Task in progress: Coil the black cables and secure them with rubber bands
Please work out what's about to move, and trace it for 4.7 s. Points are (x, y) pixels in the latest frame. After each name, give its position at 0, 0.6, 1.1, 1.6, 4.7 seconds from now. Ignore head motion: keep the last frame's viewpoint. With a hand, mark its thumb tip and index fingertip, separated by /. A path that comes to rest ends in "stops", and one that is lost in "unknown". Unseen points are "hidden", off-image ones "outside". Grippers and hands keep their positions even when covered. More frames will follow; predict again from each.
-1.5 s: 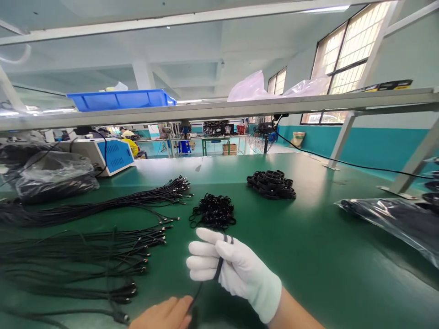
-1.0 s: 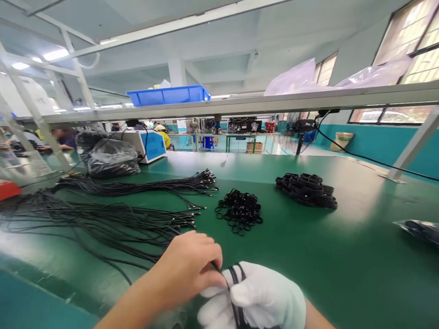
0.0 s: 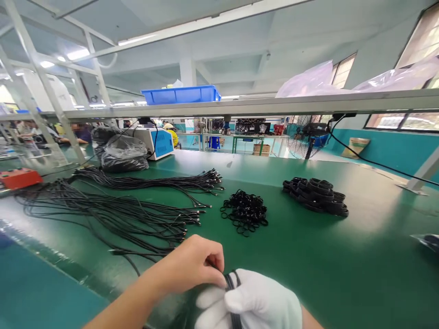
black cable: (233, 291) (237, 263) (226, 287) (232, 284) (235, 275)
left hand: (221, 279)/(218, 276) (214, 286)/(220, 294) (219, 285)/(214, 274) (224, 268)/(221, 274) (225, 265)/(240, 272)
right hand: (233, 301)/(215, 306) (233, 251)/(223, 240) (221, 305)/(206, 304) (227, 284)/(210, 300) (224, 303)/(210, 264)

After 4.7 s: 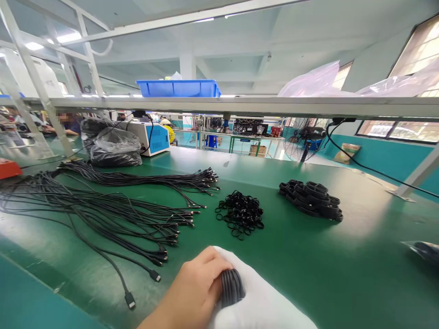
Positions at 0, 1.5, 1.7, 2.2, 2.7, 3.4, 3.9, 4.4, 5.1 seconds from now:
black cable: (231, 287) (223, 289) (222, 290) (226, 280) (238, 273) (246, 250) (231, 270) (232, 271) (228, 266)
black rubber band: hidden hidden hidden hidden hidden hidden (213, 281) (216, 264) (218, 267)
left hand: (220, 275)/(236, 282) (209, 281)/(223, 281) (208, 275)/(224, 279) (220, 274)/(233, 262) (213, 224)/(214, 226) (226, 246)/(219, 256) (211, 279)/(209, 284) (204, 282)/(218, 270) (210, 272)/(214, 280)
right hand: (218, 323)/(203, 274) outside/(213, 321) outside/(209, 321) (215, 320)/(213, 320) (227, 282)/(219, 271) (230, 256)/(231, 243) (227, 282)/(223, 268) (219, 298)/(210, 253) (222, 291)/(215, 269)

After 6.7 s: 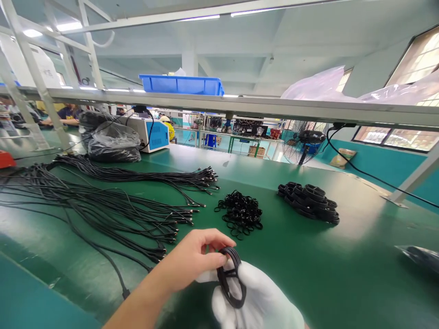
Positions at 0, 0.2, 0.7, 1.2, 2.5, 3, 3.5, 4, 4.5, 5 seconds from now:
black cable: (230, 276) (220, 261) (223, 259) (220, 265) (221, 258) (222, 257) (219, 268) (218, 263) (227, 265) (219, 266)
black rubber band: (230, 272) (221, 261) hidden hidden hidden hidden hidden hidden (227, 263) (221, 264)
left hand: (226, 261)/(236, 249) (221, 245)/(223, 238) (220, 246)/(215, 255) (221, 266)/(214, 272) (208, 248)/(217, 239) (215, 267)/(216, 280) (208, 252)/(221, 251) (204, 249)/(217, 248) (209, 251)/(215, 245) (213, 270)/(218, 247)
right hand: (240, 266)/(208, 275) (231, 249)/(212, 257) (219, 270)/(210, 251) (213, 290)/(211, 268) (219, 285)/(209, 257) (223, 281)/(211, 262) (221, 297)/(205, 273) (219, 297)/(206, 262) (237, 270)/(210, 265) (224, 267)/(213, 270)

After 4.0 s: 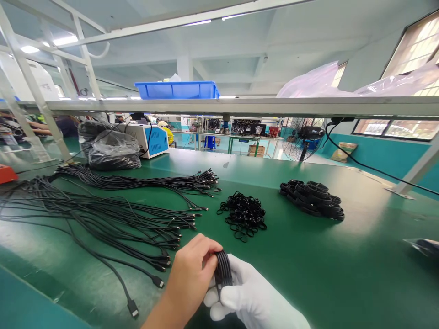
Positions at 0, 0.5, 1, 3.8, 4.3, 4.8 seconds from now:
black cable: (222, 271) (230, 273) (224, 274) (306, 208) (315, 215) (315, 215)
left hand: (208, 255)/(222, 253) (213, 257)/(219, 250) (218, 276)/(222, 252) unknown
right hand: (225, 306)/(210, 269) (242, 276)/(215, 272) (229, 273)/(218, 277) (301, 204)/(303, 201) (226, 299)/(221, 281) (228, 276)/(232, 279)

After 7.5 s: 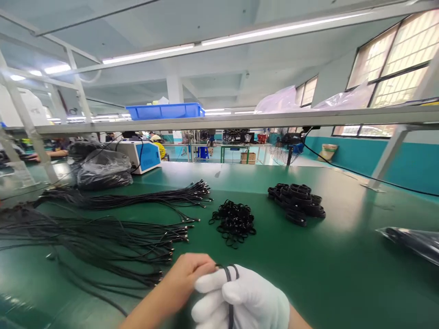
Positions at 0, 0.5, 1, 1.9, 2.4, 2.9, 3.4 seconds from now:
black cable: (230, 291) (229, 278) (230, 288) (217, 306) (228, 269) (219, 277) (216, 301)
left hand: (212, 267)/(214, 282) (209, 298)/(207, 309) (197, 285)/(206, 294) (198, 287)/(206, 293) (199, 278)/(200, 286) (210, 295)/(206, 299) (200, 263)/(208, 264)
right hand: (231, 293)/(203, 290) (226, 268)/(212, 265) (236, 277)/(219, 272) unknown

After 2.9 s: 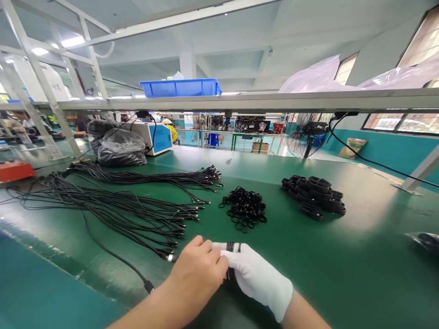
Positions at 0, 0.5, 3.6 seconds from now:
black cable: (230, 256) (227, 276) (227, 277)
left hand: (220, 270)/(216, 273) (212, 241)/(219, 243) (219, 263)/(233, 273)
right hand: (220, 253)/(218, 251) (215, 271)/(202, 280) unknown

